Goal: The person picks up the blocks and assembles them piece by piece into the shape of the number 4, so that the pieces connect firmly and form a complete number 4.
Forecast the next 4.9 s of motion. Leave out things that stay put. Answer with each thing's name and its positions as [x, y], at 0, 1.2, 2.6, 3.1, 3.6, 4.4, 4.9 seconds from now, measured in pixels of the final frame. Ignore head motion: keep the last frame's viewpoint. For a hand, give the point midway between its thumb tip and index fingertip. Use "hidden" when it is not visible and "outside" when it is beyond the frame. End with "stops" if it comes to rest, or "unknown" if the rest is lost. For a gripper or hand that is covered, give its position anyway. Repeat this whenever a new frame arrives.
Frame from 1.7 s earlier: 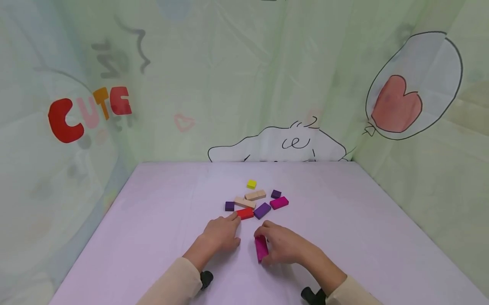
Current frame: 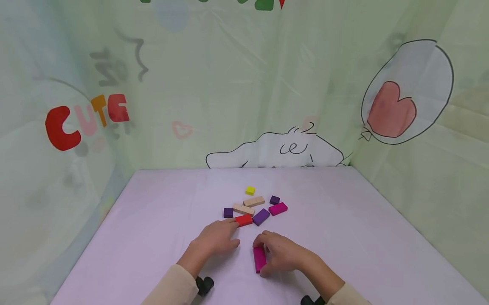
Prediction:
left hand: [250, 234] [268, 268] stops
right hand: [268, 262] [267, 261] [274, 233] [272, 217] stops

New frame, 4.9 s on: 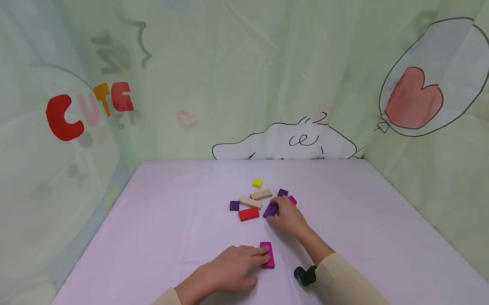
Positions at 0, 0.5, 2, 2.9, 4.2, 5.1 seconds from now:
purple rectangular block: [270, 210] [273, 214] [265, 229] [265, 231] stops
right hand: [281, 210] [282, 213] [274, 230] [275, 233] [274, 234] [273, 239]

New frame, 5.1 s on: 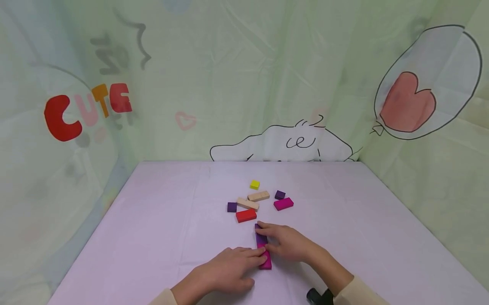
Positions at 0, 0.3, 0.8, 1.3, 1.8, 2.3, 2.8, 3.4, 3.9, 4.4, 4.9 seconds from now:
small dark purple square block: [231, 207] [231, 207] [231, 207] [231, 207] [231, 207] [231, 207] [232, 208] [232, 207] [236, 207] [254, 213] [259, 216]

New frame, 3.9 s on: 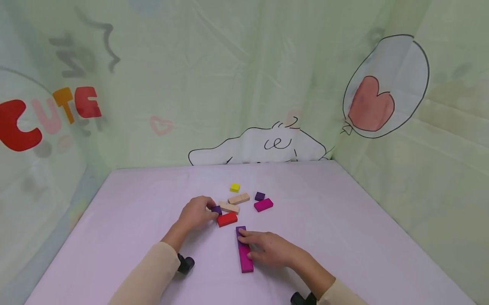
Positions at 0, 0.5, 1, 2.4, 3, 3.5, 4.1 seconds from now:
small dark purple square block: [217, 211] [236, 215] [241, 217] [241, 221] stops
left hand: [229, 212] [247, 216] [253, 219] stops

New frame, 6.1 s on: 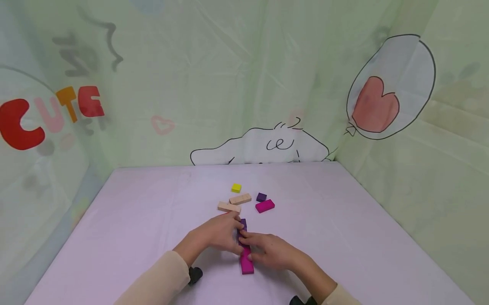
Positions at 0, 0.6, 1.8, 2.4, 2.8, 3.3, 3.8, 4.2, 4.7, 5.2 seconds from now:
magenta rectangular block: [265, 206] [265, 206] [265, 206] [264, 207] [263, 206] [264, 207] [265, 208] [264, 211] [264, 212] [256, 217]
right hand: [255, 247] [254, 248] [267, 232] [273, 206] [275, 207] [276, 207] [275, 208] [273, 212] [271, 212] [263, 219]

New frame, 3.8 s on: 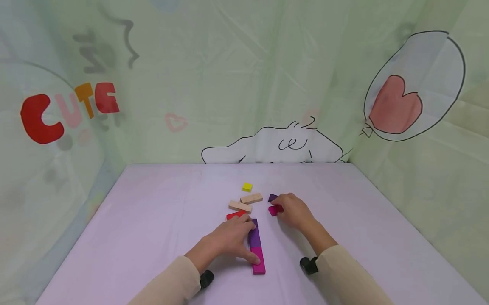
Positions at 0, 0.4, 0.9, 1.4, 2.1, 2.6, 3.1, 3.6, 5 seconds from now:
magenta rectangular block: [277, 209] [276, 212] [275, 212] [267, 217] [266, 220] stops
right hand: [286, 209] [284, 213] [283, 213] [275, 220] [273, 223] [272, 224] [272, 224] [272, 225] [267, 236]

